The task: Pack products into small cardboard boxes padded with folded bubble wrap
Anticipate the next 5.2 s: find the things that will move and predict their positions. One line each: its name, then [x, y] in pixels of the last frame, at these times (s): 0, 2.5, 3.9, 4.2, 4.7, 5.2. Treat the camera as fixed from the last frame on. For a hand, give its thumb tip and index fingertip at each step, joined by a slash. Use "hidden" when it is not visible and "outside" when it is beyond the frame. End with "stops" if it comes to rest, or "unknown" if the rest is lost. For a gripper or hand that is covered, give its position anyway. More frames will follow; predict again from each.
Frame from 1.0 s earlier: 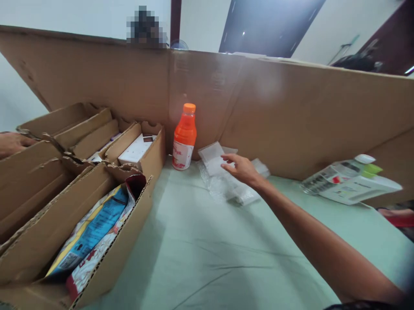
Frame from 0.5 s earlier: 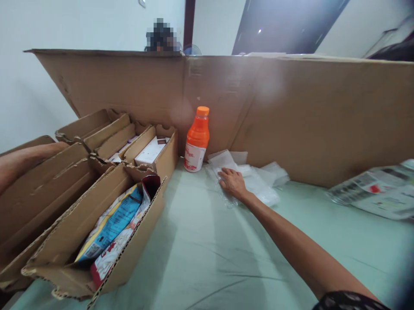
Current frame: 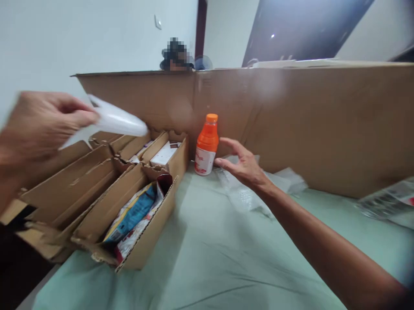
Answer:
cardboard box with blue and white snack bags: [129, 215] [129, 215] [127, 211] [143, 217] [236, 291] [221, 229]
bubble wrap strip: [113, 121] [313, 185] [265, 181] stops
left hand: [94, 117]/[91, 114] [287, 164]/[277, 163] [142, 234]/[155, 204] [146, 258]/[165, 236] outside [217, 264]/[199, 240]
right hand: [214, 160]/[216, 140] [273, 212]/[266, 204] [270, 222]/[263, 213] [274, 242]/[265, 235] outside [299, 287]/[280, 259]

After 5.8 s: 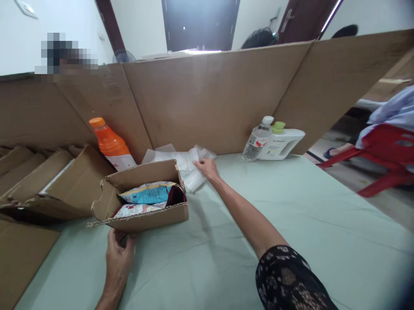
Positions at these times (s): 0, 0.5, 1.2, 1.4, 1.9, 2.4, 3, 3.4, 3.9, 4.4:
bubble wrap strip: [191, 161] [208, 236] [200, 265] outside [196, 301] [196, 304] [188, 308] [168, 224] [146, 197] [140, 202]
left hand: [133, 231]/[124, 223] [131, 232]/[119, 218] outside/[174, 300] outside/[184, 308] outside/[182, 281] outside/[187, 287] [165, 305]/[173, 277] [118, 225]/[126, 217] [115, 229]/[125, 220] [99, 238]/[77, 220]
right hand: [195, 160]/[200, 164] [218, 257]/[218, 258] [226, 298]/[211, 292] outside outside outside [206, 307]/[198, 297] [186, 218]/[188, 210] [154, 194]/[157, 196] [151, 183]/[142, 185]

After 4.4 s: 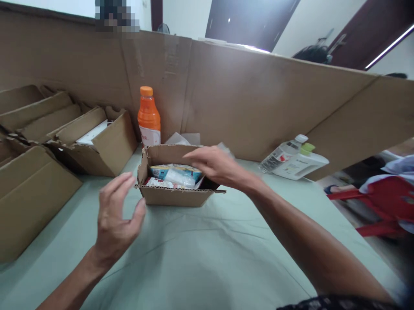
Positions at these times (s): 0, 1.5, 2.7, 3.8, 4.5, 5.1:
cardboard box with blue and white snack bags: [178, 177] [295, 227] [344, 198] stops
cardboard box with white carton: [100, 142] [100, 142] [100, 142] [100, 142] [151, 176] [148, 179]
left hand: [142, 198]/[135, 176] [225, 247]/[222, 218] [231, 266]/[234, 249] unknown
right hand: [195, 165]/[184, 164] [311, 259]/[339, 242] unknown

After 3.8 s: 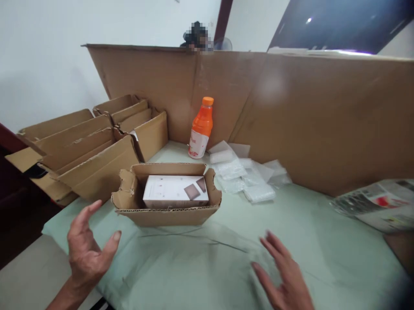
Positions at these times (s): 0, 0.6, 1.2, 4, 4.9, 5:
cardboard box with white carton: [168, 196] [195, 178] [191, 180] [206, 171] stops
bubble wrap strip: hidden hidden [250, 164] [280, 228] [263, 277] [260, 279]
right hand: [257, 264]/[258, 239] [231, 229]/[232, 204] [248, 154]/[243, 151] [340, 296]/[322, 280] outside/[290, 287] outside/[294, 300]

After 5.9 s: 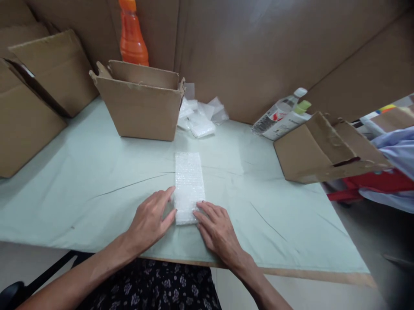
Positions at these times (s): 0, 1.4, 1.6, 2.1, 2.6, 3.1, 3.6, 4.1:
cardboard box with white carton: [141, 102] [141, 102] [141, 102] [141, 102] [141, 102] [141, 120] [137, 127] [133, 124]
bubble wrap strip: [189, 189] [181, 187] [175, 198] [173, 199] [183, 186] [219, 148] [112, 113] [104, 110]
left hand: [174, 211]/[180, 191] [164, 199]/[155, 180] [167, 195]/[154, 178] [169, 197]/[161, 180] [133, 107]/[134, 73] [117, 131]/[126, 126] [86, 147]/[95, 139] [85, 151]/[94, 141]
right hand: [201, 221]/[193, 214] [191, 198]/[186, 191] [186, 201]/[181, 197] [182, 205]/[183, 187] [192, 183]/[189, 186] [229, 150]/[228, 148] [108, 86]/[115, 99] [83, 105]/[88, 100]

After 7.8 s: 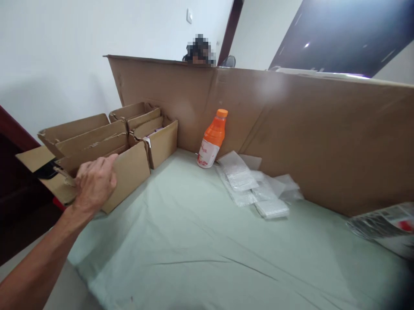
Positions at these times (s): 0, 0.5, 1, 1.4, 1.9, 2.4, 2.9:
cardboard box with red snack bags: [110, 177] [220, 242] [200, 211] [206, 189] [207, 189] [211, 191] [212, 187]
bubble wrap strip: [270, 207] [270, 207] [270, 207] [270, 207] [270, 207] [270, 227] [274, 234]
left hand: [114, 168]/[118, 155] [158, 255]/[172, 238] [185, 230]/[174, 216] [199, 214]/[188, 201] [195, 214]/[186, 202] [197, 214]/[188, 203] [199, 210]/[190, 192]

